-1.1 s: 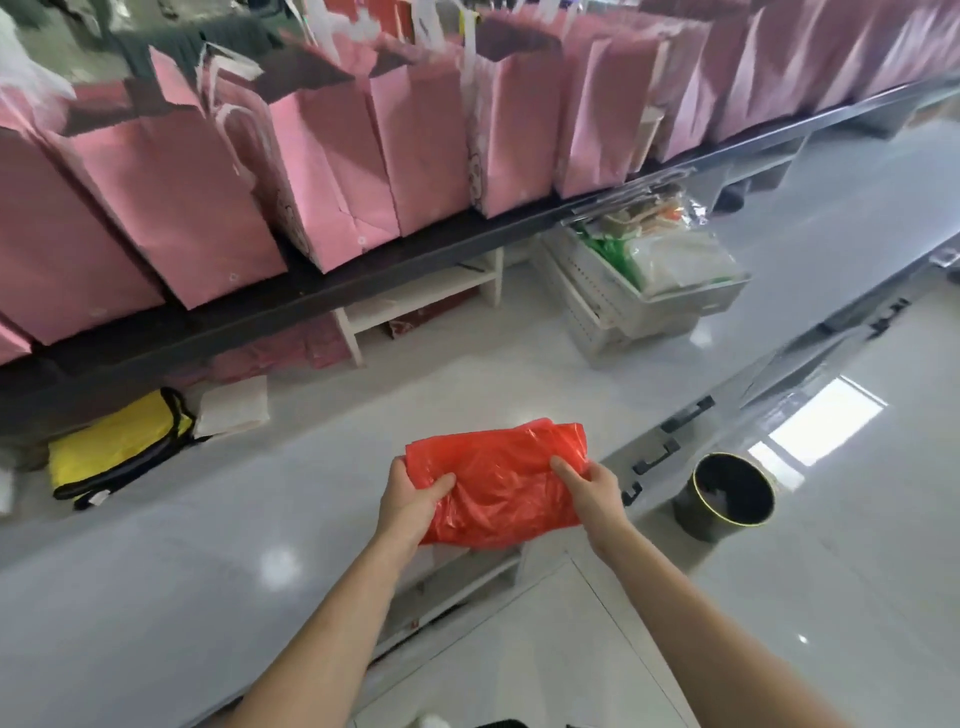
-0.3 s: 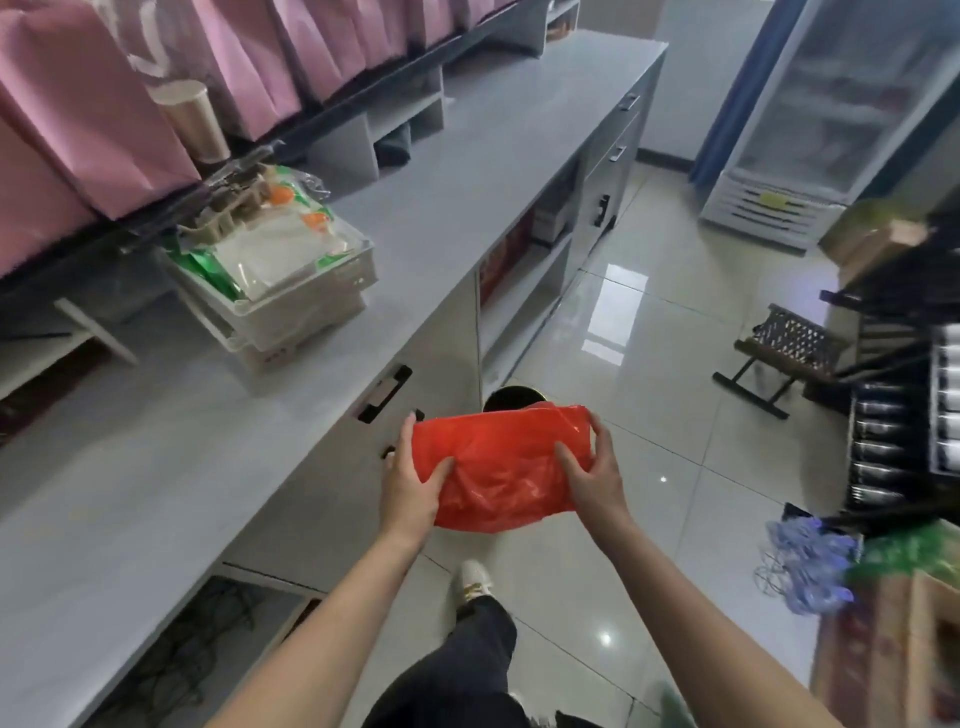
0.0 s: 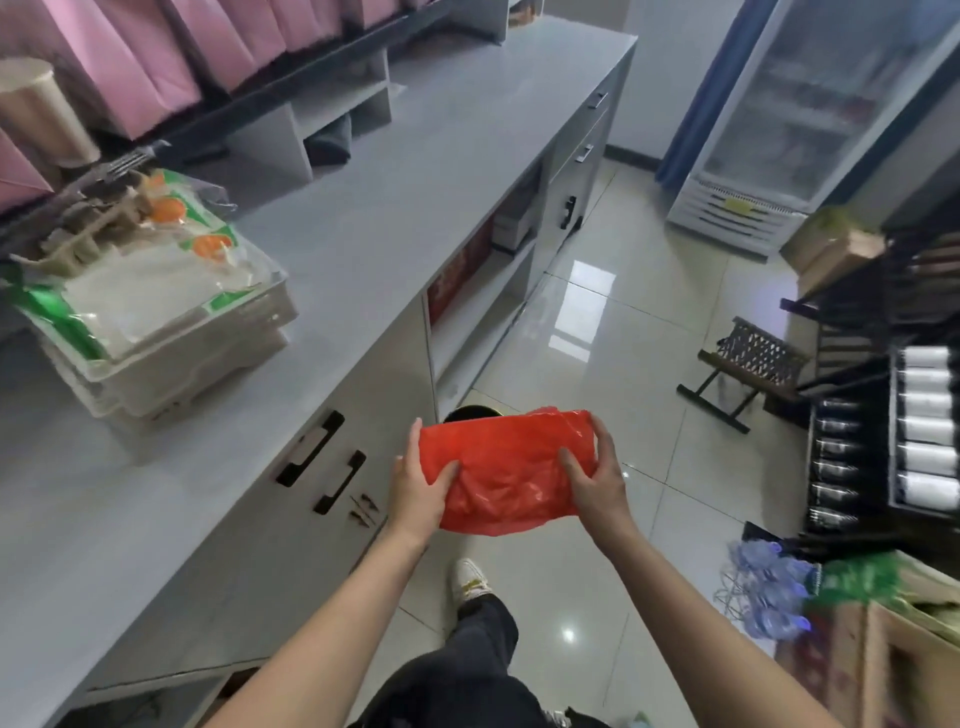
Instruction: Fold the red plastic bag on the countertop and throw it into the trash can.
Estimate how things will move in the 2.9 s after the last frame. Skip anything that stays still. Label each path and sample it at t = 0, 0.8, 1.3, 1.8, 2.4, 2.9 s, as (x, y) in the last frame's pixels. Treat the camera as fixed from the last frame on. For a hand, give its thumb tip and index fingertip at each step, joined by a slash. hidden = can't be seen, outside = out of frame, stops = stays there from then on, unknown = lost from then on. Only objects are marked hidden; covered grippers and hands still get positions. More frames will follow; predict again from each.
red plastic bag: (507, 470) (521, 366) (555, 388) (524, 405) (490, 428) (486, 431)
left hand: (458, 458)/(417, 418) (477, 391)/(443, 372) (529, 417)/(494, 415) (505, 430)/(476, 429) (476, 451)/(462, 447) (477, 456)/(468, 453)
right hand: (561, 448)/(587, 411) (539, 343)/(543, 307) (566, 366)/(554, 341) (533, 381)/(523, 360) (501, 407)/(492, 391) (500, 417)/(490, 409)

